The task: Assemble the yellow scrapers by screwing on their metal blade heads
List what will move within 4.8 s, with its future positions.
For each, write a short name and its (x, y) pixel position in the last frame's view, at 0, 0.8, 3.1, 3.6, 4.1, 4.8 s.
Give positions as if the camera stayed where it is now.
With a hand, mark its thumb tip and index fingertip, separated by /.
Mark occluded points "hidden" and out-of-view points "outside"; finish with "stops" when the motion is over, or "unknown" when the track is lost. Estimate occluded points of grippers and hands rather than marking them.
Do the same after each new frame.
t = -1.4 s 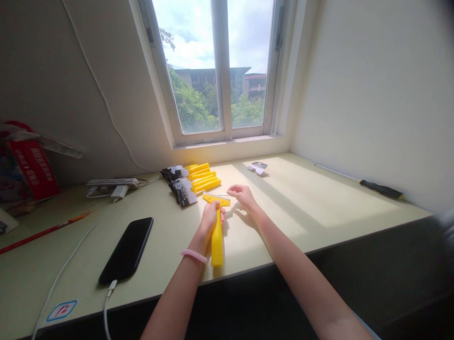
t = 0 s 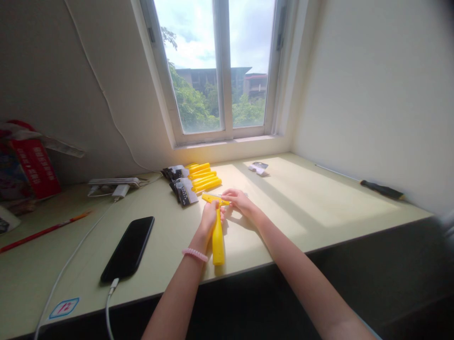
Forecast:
yellow scraper: (217, 229) (217, 229) (225, 208) (194, 211) (193, 213) (193, 215)
thin metal scraper blade: (216, 195) (221, 194) hidden (200, 180) (202, 184) (205, 186)
left hand: (220, 200)/(221, 205) (221, 200)/(221, 205) (226, 221)/(237, 208) (202, 196)/(196, 183) (200, 199)/(196, 184) (203, 202)/(201, 187)
right hand: (222, 198)/(223, 198) (229, 189)/(229, 191) unknown

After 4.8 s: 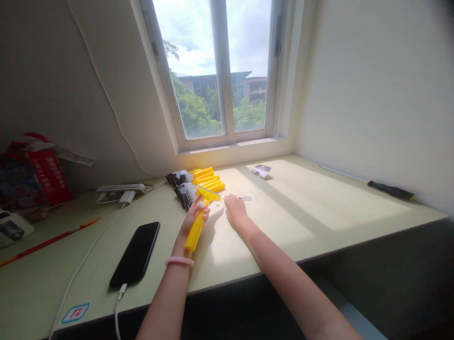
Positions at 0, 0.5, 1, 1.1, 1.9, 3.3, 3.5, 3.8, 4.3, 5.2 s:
small thin screwdriver: (243, 198) (243, 198) (241, 195) (241, 194) (238, 189) (235, 196) stops
right hand: (230, 205)/(224, 204) (224, 199)/(223, 199) (222, 203)/(223, 200) (221, 201)/(221, 199) (238, 188)/(238, 188) (236, 192)/(238, 196) (236, 194)/(234, 194) (235, 191)/(240, 199) (238, 190)/(237, 193) (235, 192)/(237, 194)

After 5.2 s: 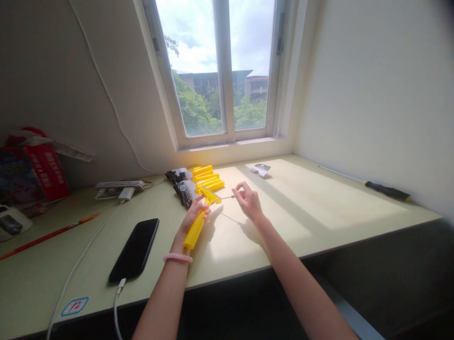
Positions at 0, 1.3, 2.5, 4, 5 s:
small thin screwdriver: (233, 196) (231, 196) (231, 196) (246, 201) (236, 197)
right hand: (234, 190)/(236, 192) (234, 191)/(235, 192) (232, 193)/(235, 196) (218, 194)/(219, 194) (237, 196)/(233, 192)

